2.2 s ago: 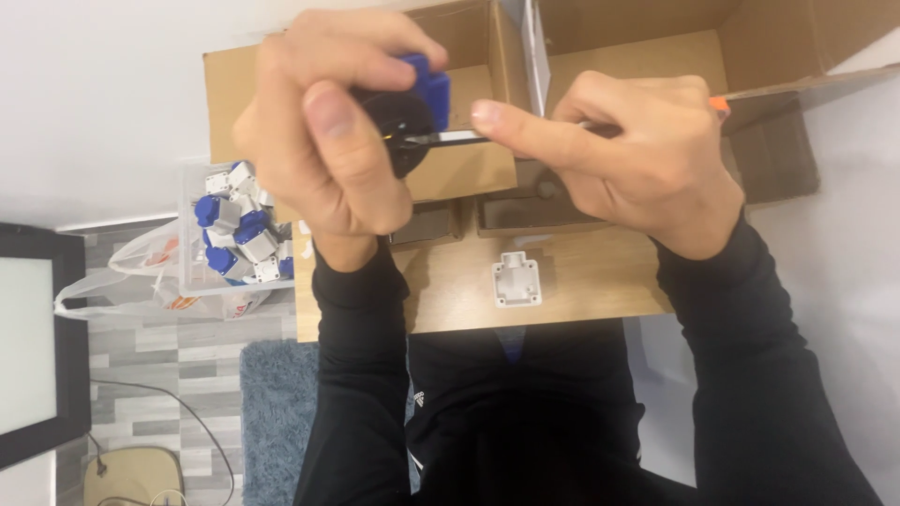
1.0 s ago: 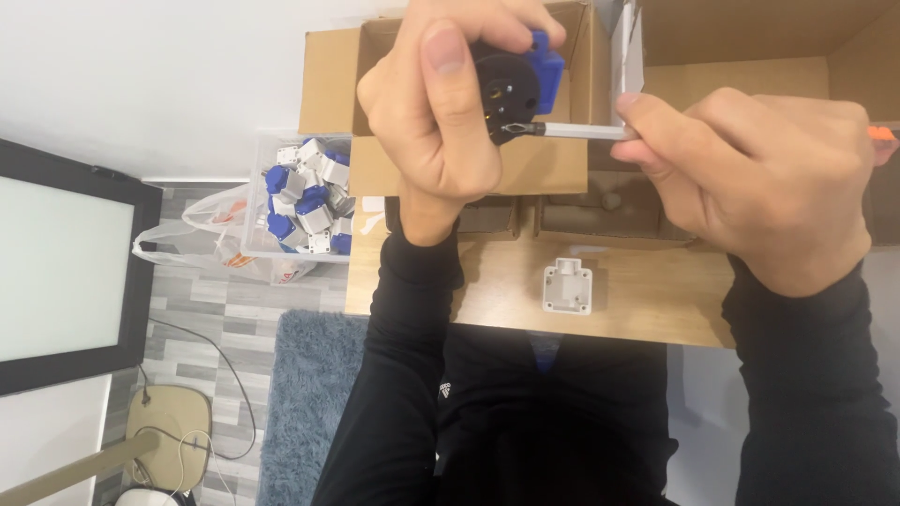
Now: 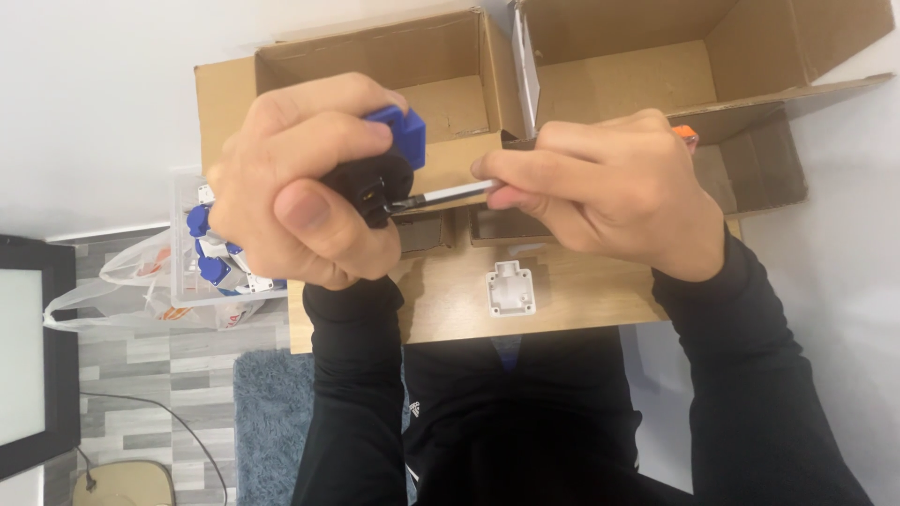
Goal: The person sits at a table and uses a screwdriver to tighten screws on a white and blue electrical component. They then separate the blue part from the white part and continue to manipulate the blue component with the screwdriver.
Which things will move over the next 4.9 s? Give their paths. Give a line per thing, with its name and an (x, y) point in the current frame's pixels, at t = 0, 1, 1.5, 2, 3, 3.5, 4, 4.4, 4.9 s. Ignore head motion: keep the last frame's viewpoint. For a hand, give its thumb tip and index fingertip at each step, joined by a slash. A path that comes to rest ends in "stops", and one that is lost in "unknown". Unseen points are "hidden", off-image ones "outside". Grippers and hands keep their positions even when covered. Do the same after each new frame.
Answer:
blue and black socket with hinged lid: (380, 160) (393, 107) (404, 106) (412, 106) (416, 124) (431, 109) (421, 91) (439, 47) (514, 38)
orange-handled screwdriver: (527, 179) (564, 123) (571, 118) (560, 114) (588, 115) (593, 99) (580, 92) (640, 64) (637, 119)
left hand: (285, 186)/(374, 130) (292, 67)/(403, 63) (318, 57)/(419, 70) (343, 57)/(433, 81) (330, 79)/(441, 90) (371, 50)/(455, 83) (366, 80)/(441, 59) (420, 36)/outside (477, 50)/outside
right hand: (491, 179)/(489, 174) (525, 135)/(532, 100) (526, 129)/(529, 82) (519, 120)/(515, 102) (548, 130)/(550, 91) (539, 114)/(549, 69) (530, 102)/(534, 80) (581, 51)/(606, 31) (551, 99)/(613, 19)

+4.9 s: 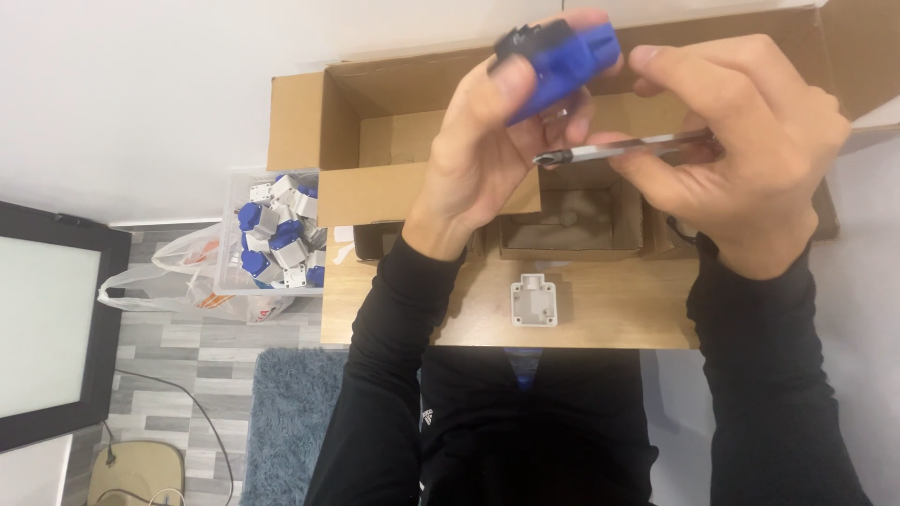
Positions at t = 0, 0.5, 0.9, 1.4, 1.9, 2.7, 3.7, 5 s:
blue and black socket with hinged lid: (555, 66) (531, 56) (569, 70) (567, 75) (563, 103) (575, 115) (556, 112) (586, 101)
orange-handled screwdriver: (661, 143) (649, 139) (636, 134) (632, 132) (649, 148) hidden (664, 177) (723, 125)
left hand: (523, 74)/(601, 26) (492, 17)/(572, 24) (540, 41)/(574, 28) (567, 61)/(597, 21) (538, 51)/(607, 49) (525, 74)/(608, 108) (587, 143)/(603, 27) (588, 139)/(585, 72)
right hand: (584, 122)/(644, 56) (569, 143)/(632, 51) (551, 123)/(611, 45) (564, 104)/(605, 47) (555, 163)/(599, 67) (716, 86)/(709, 121) (581, 183)/(629, 82) (649, 103)/(655, 51)

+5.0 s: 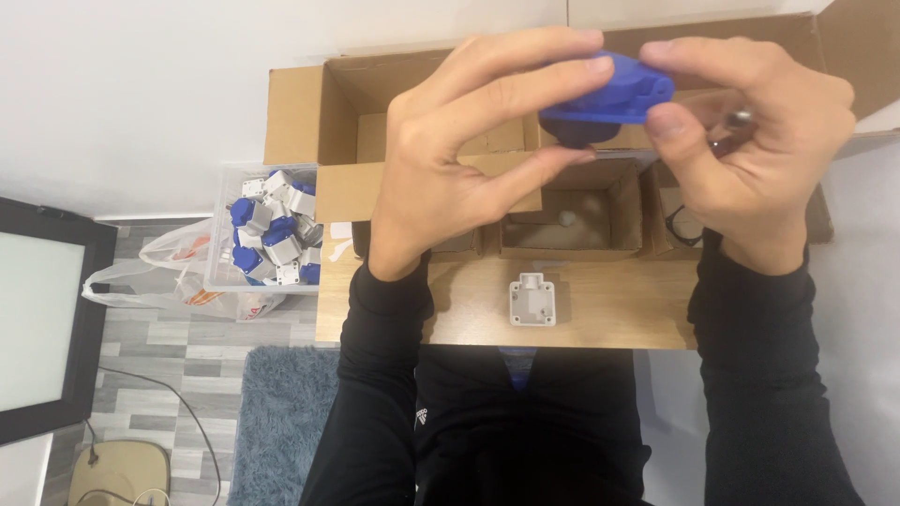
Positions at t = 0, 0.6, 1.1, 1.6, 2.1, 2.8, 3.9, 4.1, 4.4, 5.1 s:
blue and black socket with hinged lid: (602, 98) (551, 102) (466, 83) (491, 123) stops
orange-handled screwdriver: (731, 126) (672, 155) (577, 289) (567, 287) (651, 239) (701, 242) (721, 240) (718, 234) (720, 228) (698, 215)
white plastic socket housing: (532, 301) (532, 301) (532, 301) (520, 314) (580, 204) (618, 162) (629, 151) (626, 152) (613, 131) (600, 147)
left hand: (598, 137)/(601, 69) (560, 133)/(584, 49) (491, 105)/(477, 66) (497, 95)/(473, 69) (583, 141)/(561, 97) (622, 218)/(650, 73) (599, 232)/(620, 31) (607, 241)/(606, 40) (625, 209)/(573, 34) (614, 185)/(562, 61)
right hand: (658, 103)/(664, 52) (594, 125)/(602, 101) (549, 323)/(533, 299) (551, 301)/(530, 297) (599, 266)/(602, 146) (596, 207)/(663, 117) (585, 197)/(713, 118) (582, 239)/(701, 110) (616, 226)/(718, 87) (616, 168)/(669, 86)

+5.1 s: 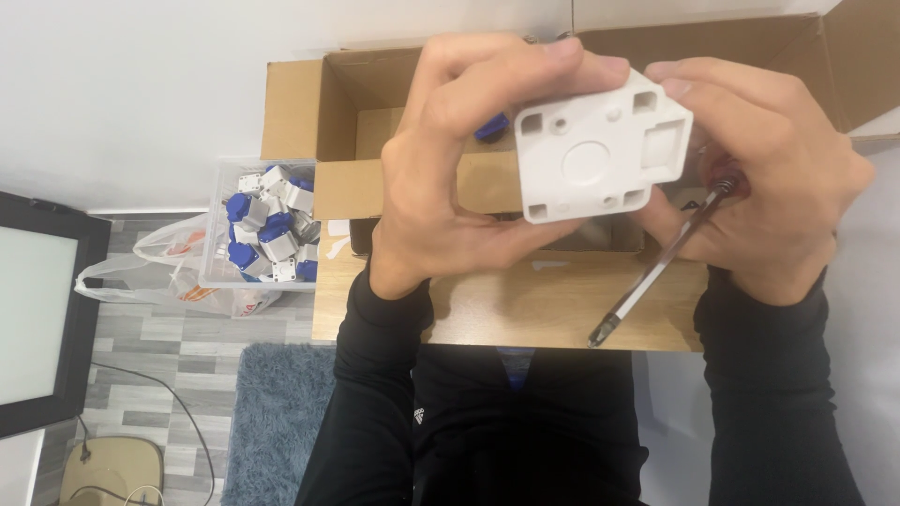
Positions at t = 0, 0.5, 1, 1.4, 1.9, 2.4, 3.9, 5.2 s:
orange-handled screwdriver: (697, 219) (694, 216) (695, 219) (694, 221) (697, 214) (704, 214) (729, 130) (614, 317)
white plastic socket housing: (599, 149) (603, 152) (602, 151) (599, 148) (604, 150) (597, 132) (654, 80) (706, 130)
left hand: (612, 188)/(561, 60) (616, 180)/(577, 72) (621, 200)/(570, 66) (627, 203)/(568, 63) (622, 191)/(586, 77) (596, 181)/(580, 67) (590, 118)/(609, 70) (343, 240)/(333, 228)
right hand: (615, 170)/(670, 87) (607, 169)/(649, 83) (614, 169)/(641, 92) (616, 169)/(646, 97) (604, 164)/(665, 92) (612, 173)/(700, 82) (648, 120)/(698, 57) (603, 332)/(576, 310)

